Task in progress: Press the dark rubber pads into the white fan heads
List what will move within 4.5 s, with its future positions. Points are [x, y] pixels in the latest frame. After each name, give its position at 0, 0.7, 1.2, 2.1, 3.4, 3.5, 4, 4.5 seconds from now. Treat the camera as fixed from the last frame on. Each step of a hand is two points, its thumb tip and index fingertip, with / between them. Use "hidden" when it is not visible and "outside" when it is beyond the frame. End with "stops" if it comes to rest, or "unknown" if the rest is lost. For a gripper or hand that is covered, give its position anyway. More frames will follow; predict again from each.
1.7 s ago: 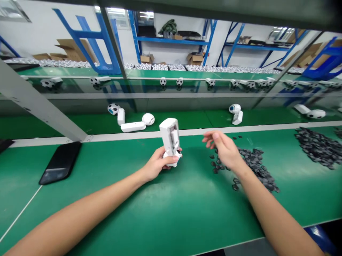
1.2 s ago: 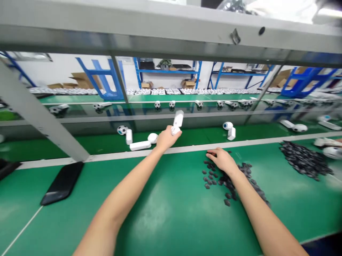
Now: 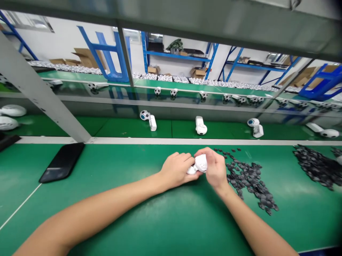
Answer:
white handheld fan: [196, 167] [189, 198] [182, 187] [170, 168] [159, 167] [159, 169] [176, 156] [178, 157]
dark rubber pad: hidden hidden hidden [187, 162] [178, 157] [181, 161] hidden hidden
left hand: [201, 173]/[191, 167] [199, 178]/[197, 200] unknown
right hand: [207, 150]/[197, 157] [203, 176]/[187, 174] [218, 148]/[218, 148] [187, 165]/[188, 167] [208, 157]/[207, 157] [202, 159]/[200, 159] [195, 163]/[194, 164] [190, 165]/[192, 168]

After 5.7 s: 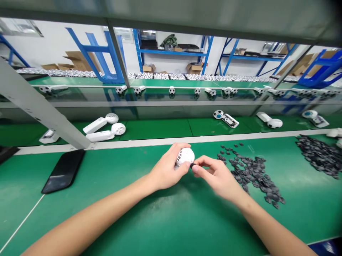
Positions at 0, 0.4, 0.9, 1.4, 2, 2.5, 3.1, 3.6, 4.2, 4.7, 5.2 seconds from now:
white handheld fan: [183, 159] [185, 161] [186, 161] [188, 161] [181, 155] [180, 155] [179, 156] [181, 158] [179, 155] [178, 143] [180, 148]
left hand: [190, 163]/[190, 148] [198, 176]/[193, 150] [198, 174]/[194, 152] [197, 173]/[191, 154] [186, 167]/[184, 147] [186, 172]/[186, 151] [188, 175]/[187, 156] [191, 178]/[188, 162] [190, 174]/[186, 154] [183, 172]/[188, 157] [193, 180]/[189, 163]
right hand: [193, 167]/[192, 170] [191, 167]/[195, 171] [191, 166]/[192, 151] [203, 154]/[197, 150] [222, 144]/[220, 147] [189, 170]/[192, 172] [184, 173]/[192, 171] [221, 144]/[218, 144] [214, 147]/[214, 146] [187, 171]/[190, 173] [185, 172]/[189, 176]

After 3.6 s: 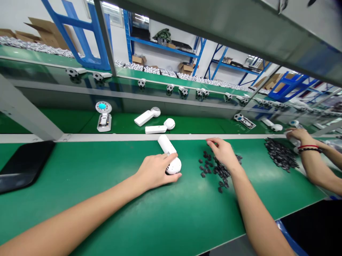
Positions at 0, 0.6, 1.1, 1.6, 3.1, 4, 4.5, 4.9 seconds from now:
white handheld fan: [169, 154] [167, 154] [166, 140] [168, 143] [161, 143] [176, 153] [177, 152] [169, 148]
left hand: [178, 174]/[177, 158] [178, 170]/[175, 150] [172, 168]/[177, 153] [181, 175]/[178, 159] [174, 161]/[164, 136] [175, 173]/[180, 149] [176, 173]/[181, 147] [177, 163]/[174, 154]
right hand: [208, 142]/[205, 142] [201, 144]/[201, 144] [176, 167]/[178, 169] [173, 168]/[177, 172] [198, 159]/[198, 161] [177, 167]/[178, 170] [177, 167]/[179, 167] [178, 164]/[176, 166]

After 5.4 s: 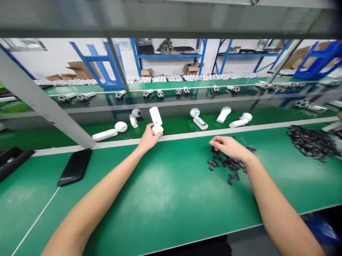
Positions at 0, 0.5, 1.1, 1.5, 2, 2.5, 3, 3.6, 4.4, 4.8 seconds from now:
white handheld fan: [157, 122] [226, 118] stops
white handheld fan: [111, 132] [121, 129] [188, 168] [181, 164] [174, 165] [175, 169] [173, 170] [170, 171] [169, 159] [176, 153]
left hand: [161, 132]/[156, 125] [129, 132]/[125, 123] [192, 165]/[194, 175] [190, 169]/[193, 170] [184, 156]/[183, 148] [183, 151]/[182, 147] [189, 161]/[181, 151] [185, 159]/[183, 153] [186, 159]/[178, 144] [183, 162]/[179, 142]
right hand: [210, 143]/[211, 146] [204, 162]/[208, 164] [201, 150]/[190, 156] [202, 144]/[198, 148] [209, 164]/[214, 166] [183, 158]/[186, 160] [184, 160]/[190, 161] [207, 162]/[210, 163] [190, 166]/[192, 163] [188, 157]/[192, 160]

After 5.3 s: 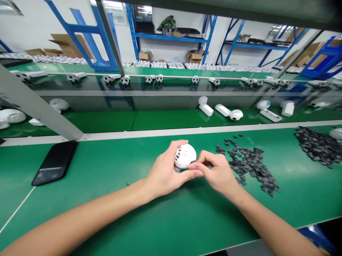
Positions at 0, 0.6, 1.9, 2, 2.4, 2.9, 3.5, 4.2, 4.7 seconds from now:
white handheld fan: [184, 158] [180, 159] [175, 146] [175, 146] [174, 147] [176, 147] [176, 149] [177, 150] [173, 150]
left hand: [201, 174]/[187, 144] [190, 171]/[188, 149] [182, 161]/[178, 142] [182, 161]/[178, 142] [183, 163]/[177, 143] [183, 166]/[182, 145] [189, 171]/[182, 148] [188, 164]/[182, 148] [183, 161]/[179, 147]
right hand: [188, 165]/[199, 173] [222, 136]/[219, 142] [199, 148]/[197, 147] [197, 149]/[197, 148] [195, 149]/[196, 149] [185, 163]/[187, 166] [182, 164]/[189, 167] [200, 154]/[195, 154] [200, 157]/[197, 155]

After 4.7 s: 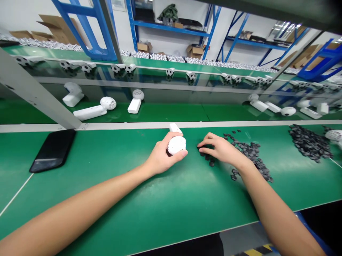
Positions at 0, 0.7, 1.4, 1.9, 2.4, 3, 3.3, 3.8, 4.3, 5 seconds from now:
white handheld fan: [176, 141] [179, 131] [180, 132] [182, 133] [181, 133] [181, 139] [182, 131] [192, 138] [195, 142] [173, 130]
left hand: [186, 151]/[181, 138] [183, 156]/[188, 140] [187, 160]/[189, 143] [193, 161]/[190, 147] [189, 152]/[188, 145] [188, 152]/[185, 134] [186, 154]/[185, 135] [186, 159]/[190, 144] [185, 162]/[191, 145] [182, 145]/[180, 140]
right hand: [201, 149]/[197, 148] [191, 153]/[192, 154] [186, 153]/[190, 156] [183, 155]/[192, 158] [195, 142]/[190, 149] [200, 144]/[197, 145] [195, 148]/[195, 149] [188, 154]/[189, 155] [186, 156]/[188, 157] [193, 145]/[185, 149]

